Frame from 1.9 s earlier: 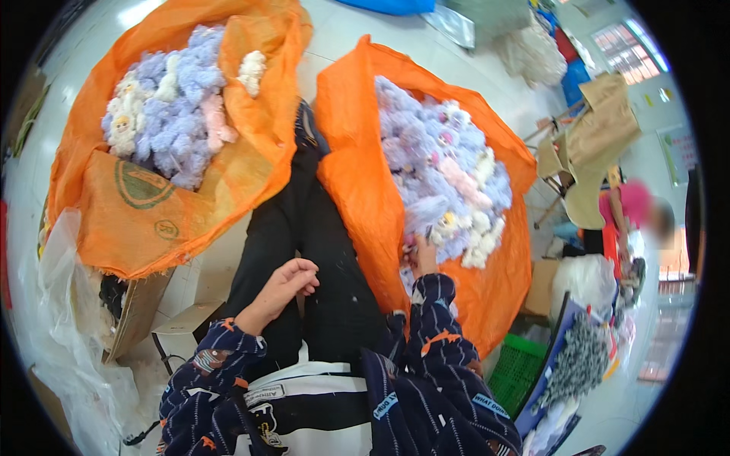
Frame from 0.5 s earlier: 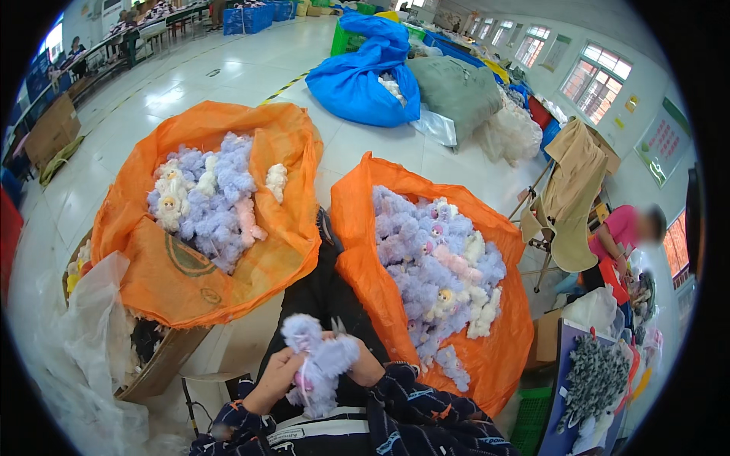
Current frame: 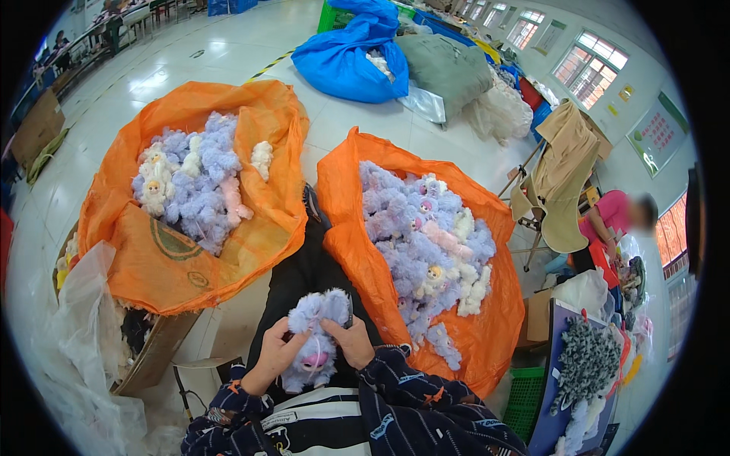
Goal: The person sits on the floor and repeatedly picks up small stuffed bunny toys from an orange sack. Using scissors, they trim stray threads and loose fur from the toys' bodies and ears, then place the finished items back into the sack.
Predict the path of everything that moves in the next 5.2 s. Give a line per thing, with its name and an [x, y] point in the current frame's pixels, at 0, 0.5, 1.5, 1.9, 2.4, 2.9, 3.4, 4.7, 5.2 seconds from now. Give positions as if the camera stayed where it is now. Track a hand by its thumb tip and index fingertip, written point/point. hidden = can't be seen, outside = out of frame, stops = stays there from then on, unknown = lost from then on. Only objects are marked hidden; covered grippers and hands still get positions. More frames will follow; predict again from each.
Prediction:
small thread scissors: [348, 316] [353, 313] [352, 306] [363, 294] [344, 335] [329, 349] [335, 333] [392, 266] [367, 291]
lavender plush bunny: [313, 342] [318, 342] [316, 341] [325, 329] [305, 311] [303, 308] [292, 302] hidden hidden
lavender plush bunny: hidden hidden hidden hidden hidden hidden hidden [383, 263] [410, 246]
left hand: [307, 333]/[308, 322] [314, 326]/[311, 309] [289, 319]/[293, 312] [308, 364]/[310, 349] [307, 338]/[314, 327] [310, 331]/[314, 320] [303, 333]/[301, 321] [271, 283]/[278, 280] [340, 311]/[339, 297]
right hand: [324, 322]/[322, 314] [328, 321]/[329, 312] [329, 317]/[329, 311] [340, 299]/[338, 292] [335, 339]/[334, 330] [334, 353]/[325, 337] [323, 336]/[328, 343] [380, 268]/[381, 277] [418, 260]/[418, 261]

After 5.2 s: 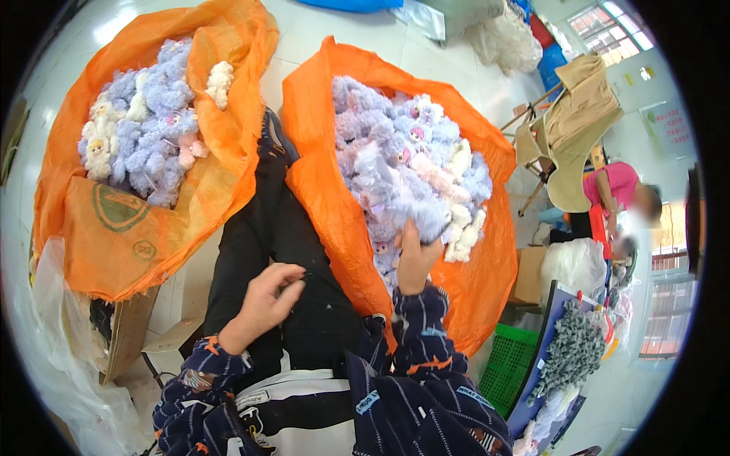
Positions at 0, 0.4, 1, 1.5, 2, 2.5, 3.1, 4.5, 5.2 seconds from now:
small thread scissors: [339, 254] [274, 338] [334, 285] [351, 268] [332, 321] [289, 349] hidden [319, 333] [359, 284]
lavender plush bunny: [397, 203] [273, 278] [288, 322] [309, 315] [282, 293] [261, 287] [204, 225] hidden hidden
lavender plush bunny: hidden hidden hidden hidden hidden hidden hidden [283, 273] [291, 306]
left hand: [301, 289]/[301, 270] [302, 322]/[303, 290] [278, 307]/[295, 312] [309, 362]/[311, 331] [291, 331]/[294, 306] [278, 322]/[279, 302] [210, 264]/[204, 239] [291, 311]/[298, 289] [289, 347]/[289, 311]
right hand: [407, 223]/[406, 224] [268, 339]/[264, 324] [312, 297]/[313, 298] [326, 271]/[326, 271] [318, 322]/[317, 316] [302, 350]/[302, 338] [358, 265]/[359, 279] [317, 333]/[314, 316] [335, 289]/[333, 286]

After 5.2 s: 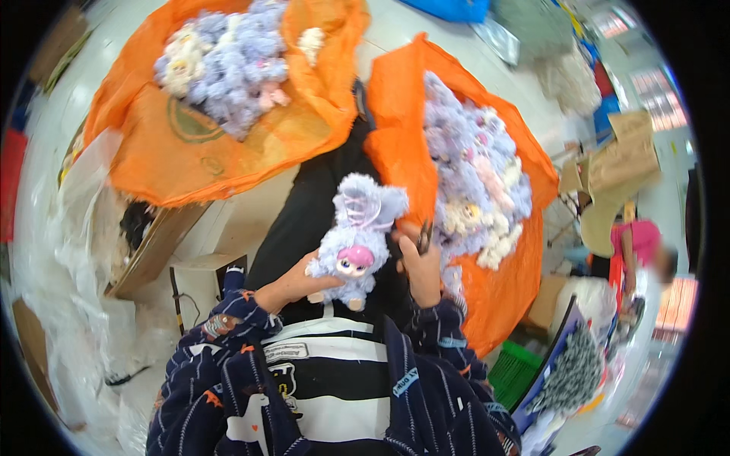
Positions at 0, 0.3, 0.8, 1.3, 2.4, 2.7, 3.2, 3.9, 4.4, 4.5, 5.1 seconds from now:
small thread scissors: [424, 237] [416, 243] [451, 221] hidden [424, 253] [410, 220] [422, 243] [387, 227] [423, 214] [426, 219] [388, 222]
lavender plush bunny: [355, 246] [346, 259] [253, 16] hidden hidden hidden hidden hidden hidden hidden hidden
lavender plush bunny: hidden hidden hidden hidden [350, 224] [350, 249] [350, 248] [360, 259] stops
left hand: [343, 285]/[349, 253] [330, 286]/[334, 268] [240, 120]/[267, 106] [339, 209]/[349, 210] [355, 263]/[361, 243] [342, 287]/[346, 263] [342, 286]/[343, 264] [342, 293]/[345, 269] stops
right hand: [403, 237]/[399, 236] [386, 246]/[384, 247] [442, 219]/[445, 218] [430, 219]/[437, 221] [397, 258]/[396, 262] [384, 222]/[382, 224] [397, 234]/[402, 229] [378, 231]/[381, 222] [402, 225]/[401, 228] [406, 226]/[405, 229] [380, 227]/[385, 225]

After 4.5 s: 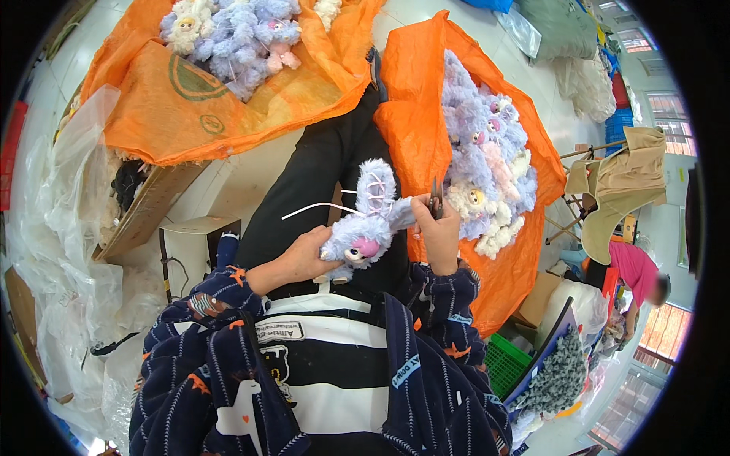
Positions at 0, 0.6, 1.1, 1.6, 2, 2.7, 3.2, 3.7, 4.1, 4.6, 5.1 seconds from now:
small thread scissors: [436, 198] [395, 197] [415, 197] [405, 196] [410, 203] [400, 199] [395, 200] [393, 198] [389, 197] [412, 194] [437, 204]
lavender plush bunny: [365, 230] [362, 230] [365, 228] [364, 229] [363, 229] [363, 227] [362, 228] [361, 227] [362, 227] [362, 227] [357, 218]
right hand: [414, 203]/[412, 206] [386, 201]/[391, 200] [398, 203]/[398, 206] [390, 201]/[391, 205] [395, 209]/[394, 210] [399, 211]/[407, 194] [397, 209]/[401, 193] [398, 208]/[402, 195] [395, 207]/[399, 193] [403, 201]/[405, 190] [419, 198]/[415, 193]

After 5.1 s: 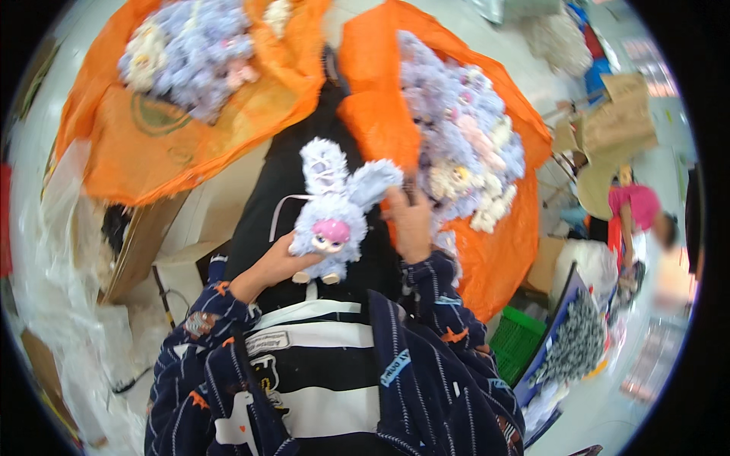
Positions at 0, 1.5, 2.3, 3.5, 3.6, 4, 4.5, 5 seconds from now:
small thread scissors: [409, 192] hidden hidden hidden hidden hidden [432, 189] [385, 200]
lavender plush bunny: hidden hidden hidden hidden [417, 242] [444, 194] [335, 220] [332, 232]
left hand: [323, 261]/[327, 237] [310, 189]/[321, 189] [322, 199]/[331, 198] [313, 204]/[322, 203] [315, 206]/[322, 205] [320, 195]/[330, 182] [312, 275]/[321, 241] [326, 282]/[338, 262]
right hand: [389, 189]/[385, 184] [358, 189]/[355, 195] [406, 208]/[407, 213] [402, 224]/[411, 221] [418, 228]/[429, 222] [474, 239]/[477, 225] [401, 195]/[404, 189] [353, 199]/[358, 186]

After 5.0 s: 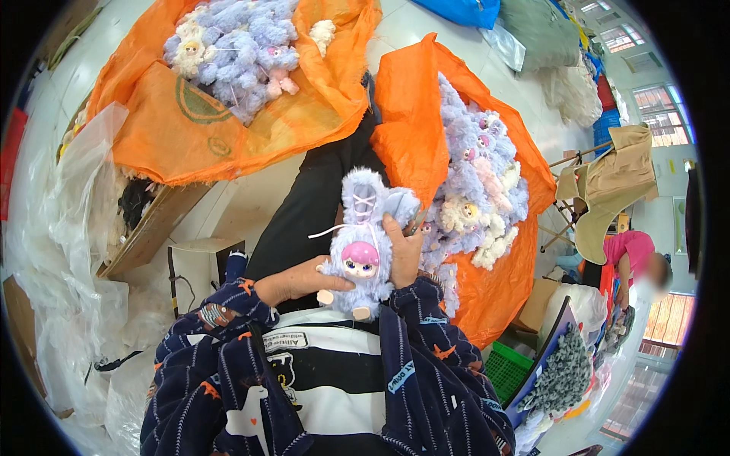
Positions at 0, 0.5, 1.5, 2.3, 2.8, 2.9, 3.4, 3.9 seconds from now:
small thread scissors: [415, 222] [410, 228] [400, 238] [373, 253] [439, 239] [439, 247] [443, 251] [448, 298]
lavender plush bunny: [363, 245] [369, 251] [351, 211] [353, 207] [271, 76] [273, 31] hidden hidden
left hand: [351, 290]/[362, 274] [350, 284]/[358, 255] [344, 252]/[350, 244] [343, 251]/[345, 241] [243, 133]/[256, 120] [227, 104]/[248, 90] [344, 209]/[355, 207] [377, 226]/[401, 250]
right hand: [388, 217]/[392, 207] [403, 219]/[419, 195] [383, 236]/[377, 240] [365, 252]/[375, 256] [425, 234]/[418, 244] [425, 242]/[423, 251] [432, 252]/[437, 254] [434, 284]/[447, 280]

